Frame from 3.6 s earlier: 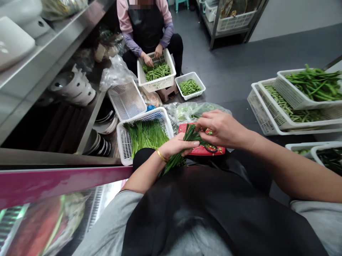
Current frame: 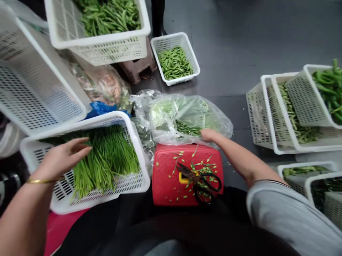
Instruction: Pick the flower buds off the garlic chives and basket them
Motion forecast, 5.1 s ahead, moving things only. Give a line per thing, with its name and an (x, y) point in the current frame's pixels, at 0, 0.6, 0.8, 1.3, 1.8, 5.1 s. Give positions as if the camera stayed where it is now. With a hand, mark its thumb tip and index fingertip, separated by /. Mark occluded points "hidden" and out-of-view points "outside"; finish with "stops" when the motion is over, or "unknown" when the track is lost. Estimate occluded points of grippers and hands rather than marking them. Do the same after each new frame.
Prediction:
large bunch of garlic chives with buds: (187, 129) (187, 122) (186, 124) (188, 132) (189, 132) (259, 254)
left hand: (93, 147)/(93, 144) (175, 124)/(179, 111) (177, 129)/(182, 114) (177, 134)/(182, 129) (179, 137)/(181, 137) (206, 205)/(210, 192)
right hand: (199, 133)/(200, 133) (195, 127)/(192, 121) (192, 133)/(193, 119) (197, 136)/(199, 127) (200, 134)/(197, 129) outside

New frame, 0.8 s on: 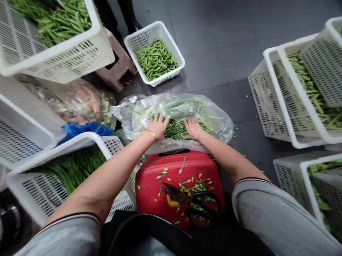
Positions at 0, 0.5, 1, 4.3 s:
large bunch of garlic chives with buds: (176, 129) (180, 137) (180, 138) hidden
left hand: (164, 139)/(168, 119) (164, 145)/(171, 137) (168, 147)/(171, 145) outside/(191, 244)
right hand: (185, 138)/(185, 121) (193, 140)/(193, 129) (195, 137)/(192, 131) unknown

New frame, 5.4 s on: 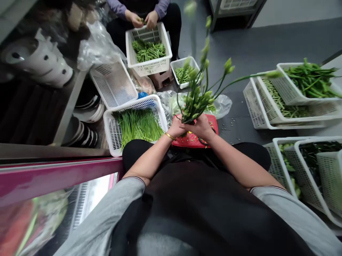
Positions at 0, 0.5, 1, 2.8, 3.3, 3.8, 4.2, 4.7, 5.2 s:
large bunch of garlic chives with buds: (192, 110) (192, 108) (178, 113) (172, 115) (178, 112) (191, 106) (190, 114) (196, 121) (196, 126)
left hand: (195, 124)/(191, 122) (191, 120)/(189, 117) (190, 122)/(186, 120) (189, 130)/(185, 127) unknown
right hand: (178, 126)/(182, 112) (172, 122)/(176, 110) (171, 127)/(180, 105) (175, 134)/(175, 129) unknown

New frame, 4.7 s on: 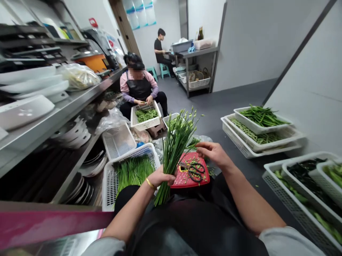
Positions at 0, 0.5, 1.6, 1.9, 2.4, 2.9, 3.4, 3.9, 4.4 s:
large bunch of garlic chives with buds: (172, 158) (175, 162) (166, 162) (170, 163) (173, 166) (164, 164) (167, 167) (167, 165) (163, 165)
small bunch of garlic chives with buds: hidden hidden hidden (194, 144) (195, 138) (233, 128) (231, 122) (190, 139) (231, 130)
left hand: (175, 180)/(172, 179) (174, 187)/(172, 185) (165, 190)/(167, 188) (166, 194)/(168, 191) (166, 195)/(170, 191) (160, 192)/(165, 189) (161, 195)/(166, 191) (164, 190)/(166, 187) (163, 189)/(163, 187)
right hand: (198, 147)/(196, 146) (219, 119)/(216, 123) unknown

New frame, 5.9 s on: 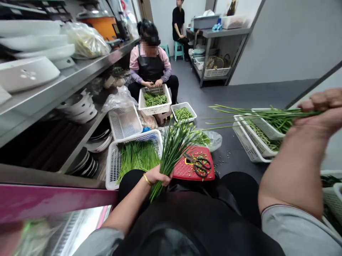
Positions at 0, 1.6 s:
large bunch of garlic chives with buds: (170, 156) (165, 148)
small bunch of garlic chives with buds: (273, 115) (212, 123)
left hand: (169, 182)/(170, 178) (169, 163)/(166, 161)
right hand: outside/(335, 91) (189, 116)/(191, 116)

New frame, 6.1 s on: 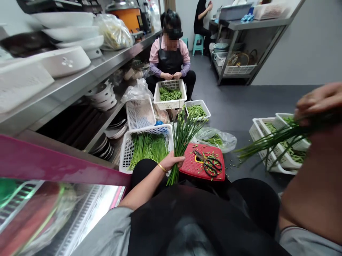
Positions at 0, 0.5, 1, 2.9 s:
large bunch of garlic chives with buds: (180, 146) (187, 150) (178, 146) (184, 149)
left hand: (187, 158)/(180, 162) (192, 165)/(183, 165) (186, 156)/(182, 160) (188, 164)/(180, 168)

